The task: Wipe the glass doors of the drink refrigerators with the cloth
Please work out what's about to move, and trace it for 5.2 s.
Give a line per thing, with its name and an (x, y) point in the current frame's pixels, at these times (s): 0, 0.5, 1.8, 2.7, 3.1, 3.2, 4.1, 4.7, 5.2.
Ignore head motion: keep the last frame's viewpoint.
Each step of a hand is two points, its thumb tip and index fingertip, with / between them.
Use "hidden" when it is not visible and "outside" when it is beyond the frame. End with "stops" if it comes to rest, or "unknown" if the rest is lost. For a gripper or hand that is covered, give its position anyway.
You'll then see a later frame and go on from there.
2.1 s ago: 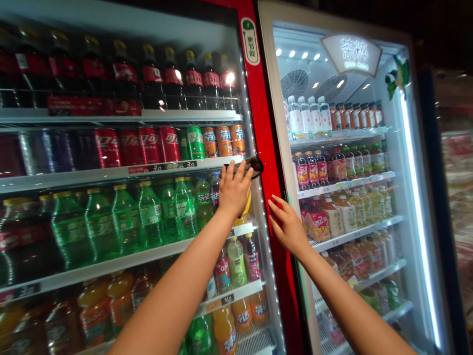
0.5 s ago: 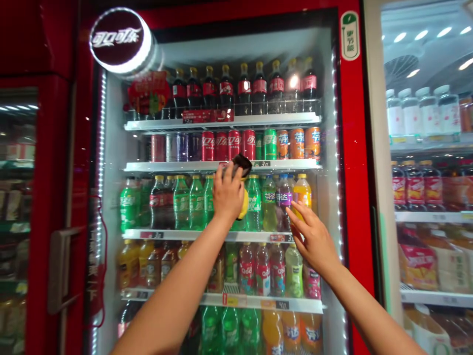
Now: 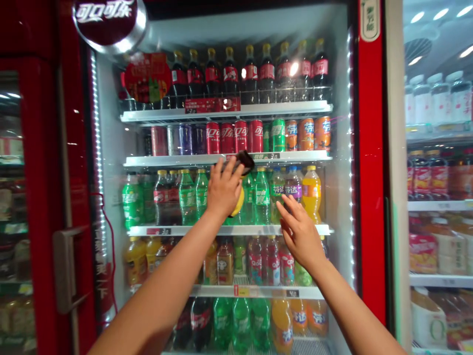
yellow and dark gray cloth: (239, 180) (228, 191) (180, 194) (145, 185) (146, 197) (131, 192) (121, 199) (95, 187) (91, 176)
left hand: (238, 181)/(243, 166) (226, 193)/(235, 179) (181, 195)/(184, 180) (143, 185)/(147, 170) (144, 197)/(151, 184) (129, 191)/(135, 177) (121, 199)/(123, 185) (93, 186)/(92, 172) (91, 174)/(88, 159)
right hand: (287, 222)/(274, 200) (262, 221)/(247, 200) (227, 221)/(213, 206) (196, 223)/(185, 208) (185, 224)/(172, 208) (184, 226)/(173, 210) (169, 226)/(156, 212) (158, 223)/(141, 209) (138, 226)/(115, 212)

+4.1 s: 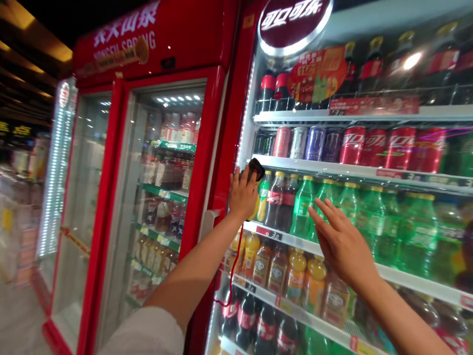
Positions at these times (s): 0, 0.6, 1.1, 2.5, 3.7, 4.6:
yellow and dark gray cloth: (253, 184) (233, 169) (232, 158) (265, 170) (326, 175) (347, 173)
left hand: (254, 185)/(256, 172) (234, 168)/(233, 155) (234, 157)/(233, 144) (266, 170)/(273, 156) (326, 174)/(335, 158) (351, 169)/(350, 150)
right hand: (319, 228)/(306, 209) (304, 221)/(290, 202) (282, 218)/(269, 199) (311, 226)/(302, 210) (395, 247)/(382, 221) (458, 281)/(438, 248)

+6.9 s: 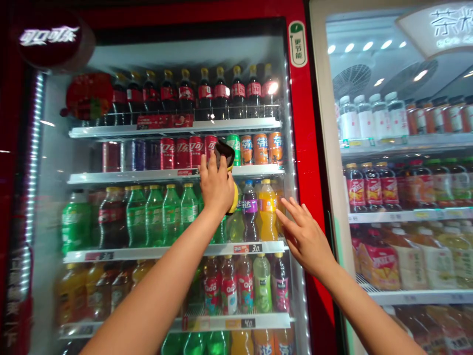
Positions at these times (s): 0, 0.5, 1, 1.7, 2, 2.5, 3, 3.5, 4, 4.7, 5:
yellow and dark gray cloth: (227, 174) (276, 200) (295, 186) (292, 149) (295, 177) (279, 172) (260, 169) (233, 166) (206, 169) (182, 173) (139, 171)
left hand: (227, 174)/(227, 153) (273, 205)/(287, 192) (297, 188)/(305, 174) (295, 151)/(300, 136) (296, 177)/(303, 159) (281, 175)/(287, 157) (260, 172)/(264, 155) (231, 168)/(235, 151) (205, 169)/(207, 153) (181, 174)/(188, 158) (140, 170)/(142, 153)
right hand: (291, 230)/(273, 211) (306, 228)/(289, 208) (320, 237)/(301, 215) (324, 233)/(304, 208) (318, 223)/(300, 201) (308, 202)/(292, 184) (292, 187)/(283, 167) (272, 174)/(274, 150) (252, 174)/(251, 149) (212, 181)/(201, 158) (197, 192)/(181, 172)

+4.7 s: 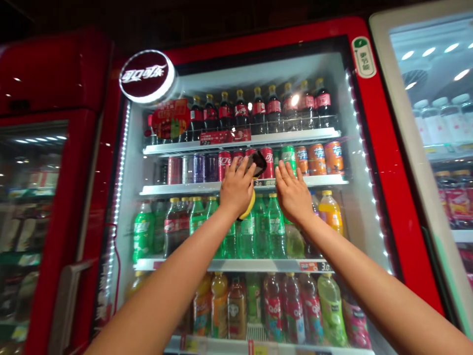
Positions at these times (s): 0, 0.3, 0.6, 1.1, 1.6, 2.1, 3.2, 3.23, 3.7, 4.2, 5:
yellow and dark gray cloth: (251, 179) (211, 178) (217, 171) (200, 180) (188, 191) (177, 210) (138, 196) (136, 192) (125, 208) (105, 210) (140, 166)
left hand: (250, 180)/(256, 165) (214, 177)/(214, 162) (214, 170)/(218, 155) (198, 179)/(202, 163) (186, 189)/(191, 174) (177, 210)/(184, 193) (136, 196)/(142, 181) (134, 192)/(140, 177) (124, 205)/(132, 191) (98, 203)/(103, 192) (136, 164)/(140, 152)
right hand: (280, 187)/(271, 165) (265, 198)/(252, 178) (250, 195)/(240, 175) (228, 193)/(223, 171) (213, 195)/(202, 177) (213, 197)/(200, 179) (155, 188)/(150, 180) (155, 187)/(150, 180) (151, 188)/(147, 182) (154, 189)/(147, 182) (159, 182)/(152, 170)

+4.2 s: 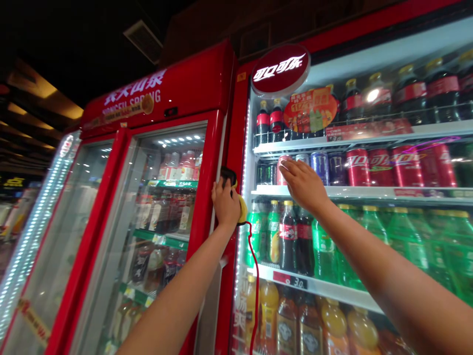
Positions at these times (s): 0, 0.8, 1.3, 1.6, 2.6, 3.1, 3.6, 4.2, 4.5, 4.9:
yellow and dark gray cloth: (233, 194) (266, 153) (276, 152) (304, 161) (347, 154) (360, 147) (317, 158) (266, 160) (329, 163) (363, 141)
left hand: (230, 188)/(230, 177) (266, 151)/(266, 139) (277, 150)/(276, 137) (304, 158)/(309, 144) (349, 151)/(353, 138) (364, 144)/(368, 130) (319, 156)/(319, 142) (270, 154)/(260, 146) (328, 161)/(330, 146) (366, 138)/(367, 122)
right hand: (287, 177)/(277, 169) (299, 169)/(288, 156) (306, 170)/(291, 160) (338, 172)/(321, 165) (395, 148)/(375, 149) (409, 144)/(393, 151) (405, 148)/(388, 150) (390, 151)/(375, 155) (391, 150)/(375, 154) (418, 154)/(395, 156)

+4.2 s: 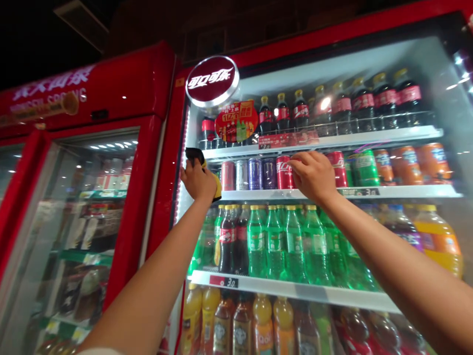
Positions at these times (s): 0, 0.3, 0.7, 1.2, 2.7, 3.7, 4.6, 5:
yellow and dark gray cloth: (202, 173) (254, 176) (280, 156) (291, 151) (318, 155) (342, 146) (386, 159) (368, 158)
left hand: (203, 168)/(197, 159) (251, 175)/(255, 160) (280, 154)/(282, 139) (292, 148)/(291, 134) (320, 156)/(326, 140) (346, 145)/(343, 129) (391, 157)/(400, 140) (380, 157)/(379, 137)
right hand: (294, 166)/(287, 168) (295, 165)/(287, 168) (312, 169)/(299, 170) (354, 171)/(335, 166) (361, 168)/(340, 166) (442, 176)/(418, 163) (439, 173)/(411, 163) (435, 173)/(408, 162)

